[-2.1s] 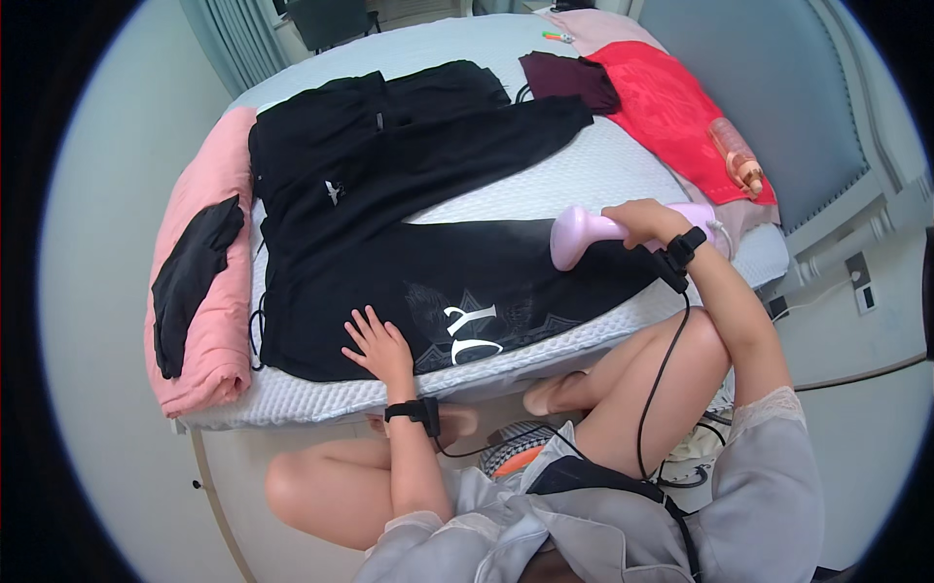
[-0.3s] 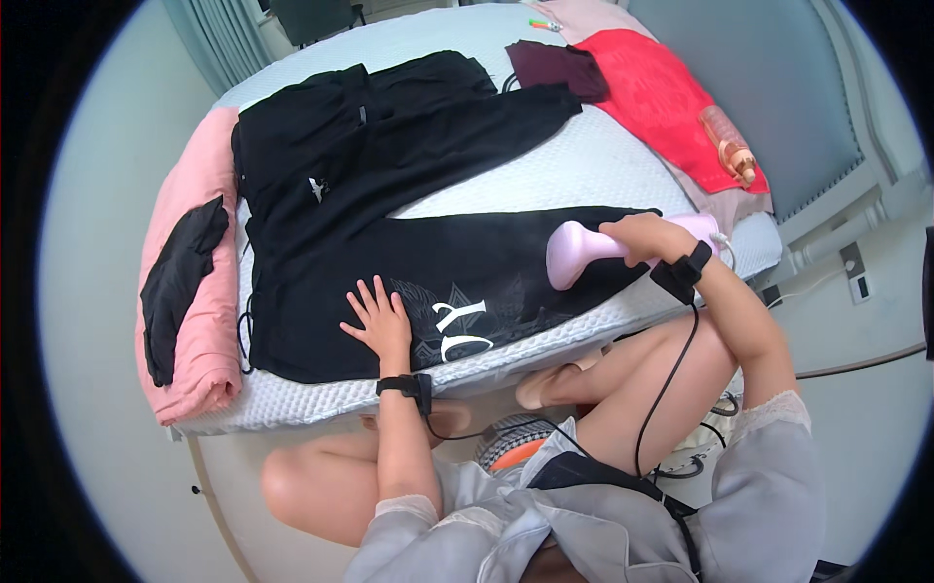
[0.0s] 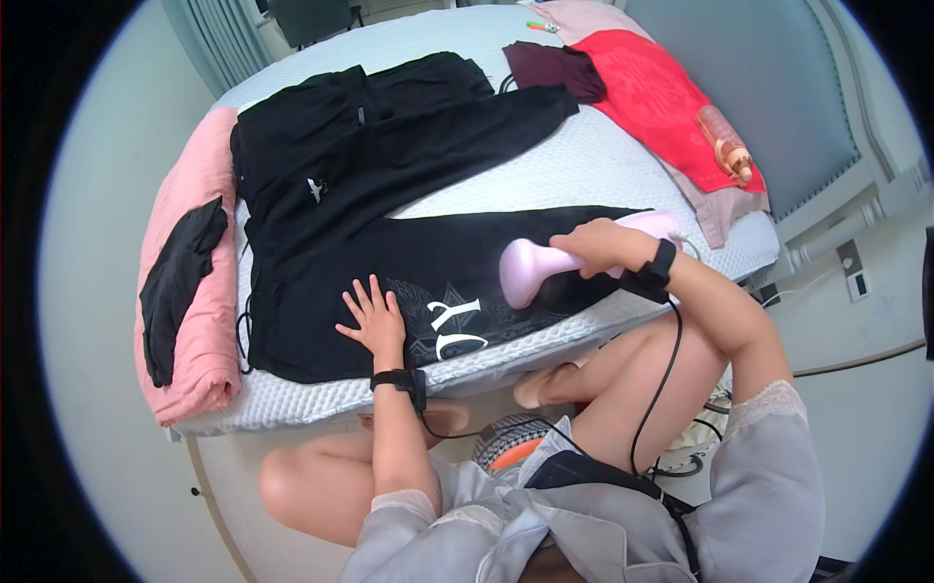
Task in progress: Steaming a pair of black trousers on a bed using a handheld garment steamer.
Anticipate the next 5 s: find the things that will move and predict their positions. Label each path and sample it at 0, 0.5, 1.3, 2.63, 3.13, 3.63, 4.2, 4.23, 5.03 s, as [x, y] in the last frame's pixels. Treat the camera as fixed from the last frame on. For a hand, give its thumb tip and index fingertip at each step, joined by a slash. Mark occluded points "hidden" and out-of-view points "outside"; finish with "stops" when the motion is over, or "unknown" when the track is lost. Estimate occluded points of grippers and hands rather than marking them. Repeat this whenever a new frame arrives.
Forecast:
pink handheld garment steamer: [563, 258] [607, 254] [593, 276] [587, 278] [646, 265] [596, 277] [635, 262] [628, 261] [627, 248]
right hand: [589, 271]/[568, 253] [628, 271]/[610, 253] [620, 289]/[599, 270] [613, 290]/[594, 272] [671, 282]/[654, 263] [623, 290]/[603, 271] [659, 280]/[641, 260] [653, 278]/[635, 259] [653, 267]/[635, 247]

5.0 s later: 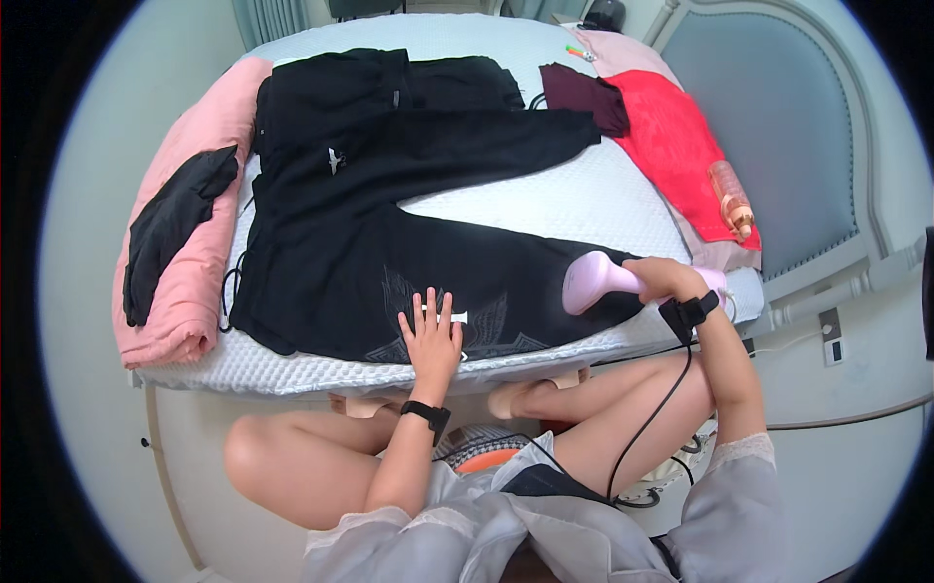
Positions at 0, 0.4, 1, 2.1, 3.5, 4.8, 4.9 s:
pink handheld garment steamer: [623, 278] [569, 258] [592, 258] [597, 262] [645, 278] [554, 271] [578, 272]
right hand: [645, 300]/[631, 279] [590, 276]/[573, 253] [612, 277]/[597, 256] [616, 281]/[601, 260] [660, 294]/[649, 277] [573, 282]/[555, 264] [596, 282]/[575, 263]

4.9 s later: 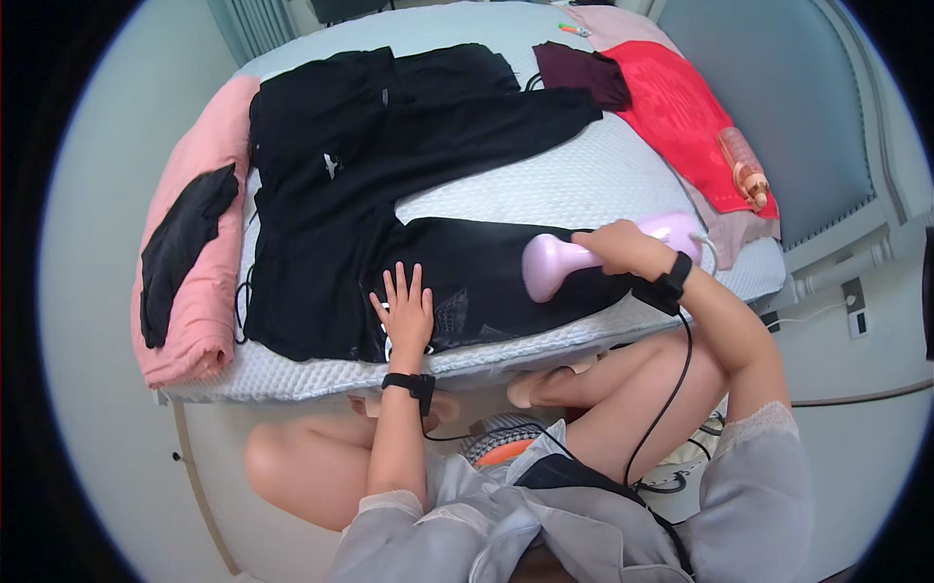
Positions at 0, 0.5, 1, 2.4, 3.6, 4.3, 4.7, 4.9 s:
pink handheld garment steamer: [587, 255] [602, 265] [642, 270] [655, 268] [655, 265] [657, 230] [664, 222] [664, 222]
right hand: [606, 264]/[584, 246] [627, 279]/[610, 261] [664, 280]/[646, 264] [669, 272]/[659, 264] [670, 271]/[657, 258] [662, 248]/[658, 225] [646, 226]/[665, 227] [645, 229]/[665, 225]

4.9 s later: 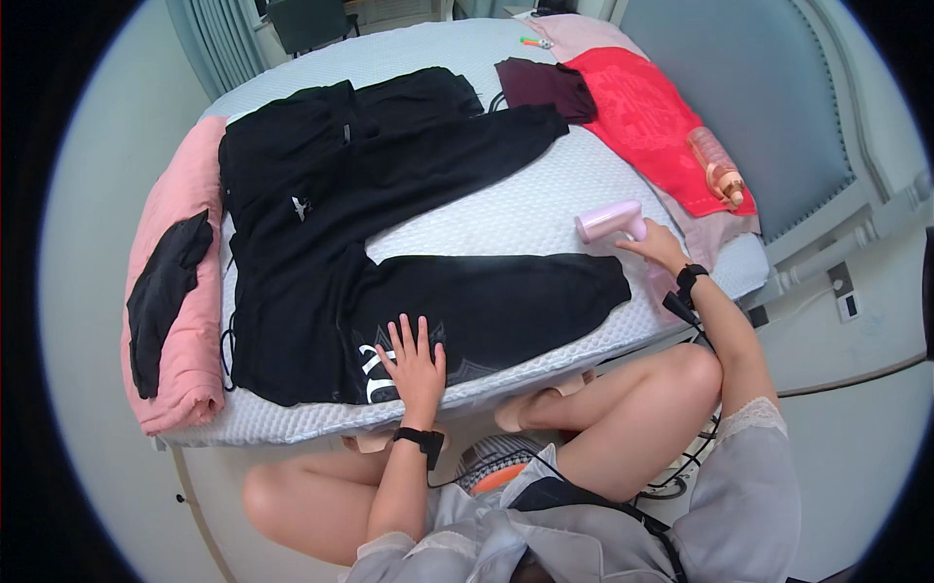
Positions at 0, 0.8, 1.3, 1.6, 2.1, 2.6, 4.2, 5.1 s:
pink handheld garment steamer: [638, 233] [664, 212] [653, 205] [662, 211] [695, 241] [691, 247] [678, 239] [715, 267]
black trousers with white lettering: [330, 270] [330, 270] [330, 270] [330, 270] [340, 263] [347, 256] [339, 263] [331, 263]
left hand: [436, 347]/[422, 318] [434, 354]/[419, 323] [427, 348]/[412, 320] [458, 333]/[446, 303] [567, 262]/[561, 258] [574, 254]/[570, 250] [598, 278]/[596, 251] [589, 251]/[578, 250]
right hand: [619, 242]/[640, 236] [650, 217]/[663, 205] [643, 207]/[657, 199] [659, 219]/[668, 201] [686, 243]/[695, 234] [681, 248]/[690, 241] [663, 246]/[681, 233] [700, 270]/[718, 264]

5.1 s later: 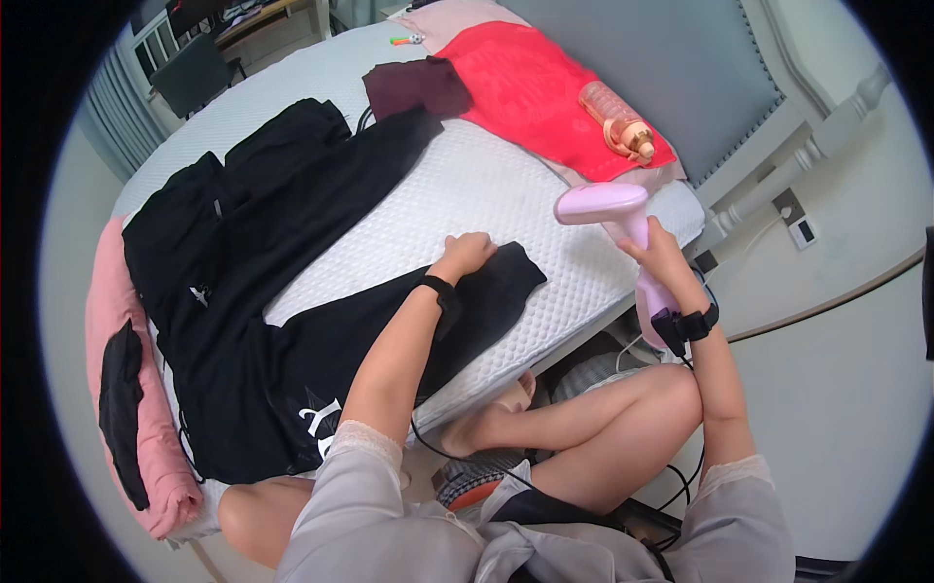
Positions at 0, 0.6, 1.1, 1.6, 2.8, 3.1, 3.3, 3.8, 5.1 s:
pink handheld garment steamer: [636, 235] [611, 252] [570, 253] [561, 255] [527, 253] [526, 253] [527, 251] [527, 250] [546, 263]
left hand: [496, 251]/[485, 252] [497, 260]/[486, 256] [483, 303]/[481, 281] [479, 305]/[466, 274] [512, 350]/[517, 326] unknown
right hand: [619, 243]/[640, 230] [597, 266]/[614, 243] [564, 273]/[582, 249] [554, 278]/[573, 252] [520, 269]/[539, 251] [521, 267]/[541, 250] [520, 267]/[540, 249] [520, 267]/[538, 247] [542, 279]/[559, 260]

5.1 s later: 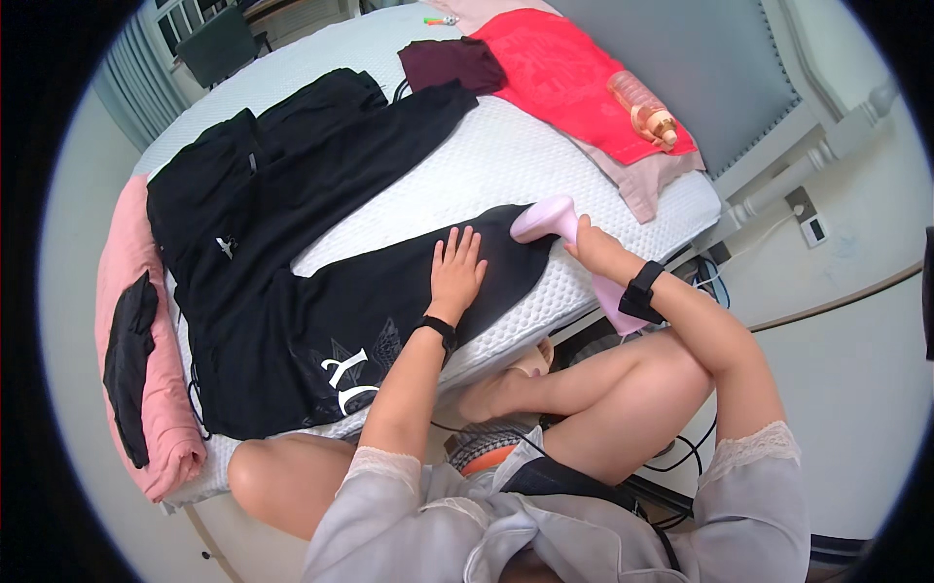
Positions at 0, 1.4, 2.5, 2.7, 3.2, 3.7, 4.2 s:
pink handheld garment steamer: [571, 233] [584, 239] [587, 249] [587, 248] [587, 249] [607, 205] [614, 185]
left hand: [483, 263]/[477, 234] [503, 290]/[484, 243] unknown
right hand: [566, 248]/[583, 231] [586, 257]/[595, 233] [593, 267]/[599, 242] [594, 268]/[600, 242] [593, 269]/[600, 243] [596, 215]/[606, 199] [592, 177]/[604, 187]

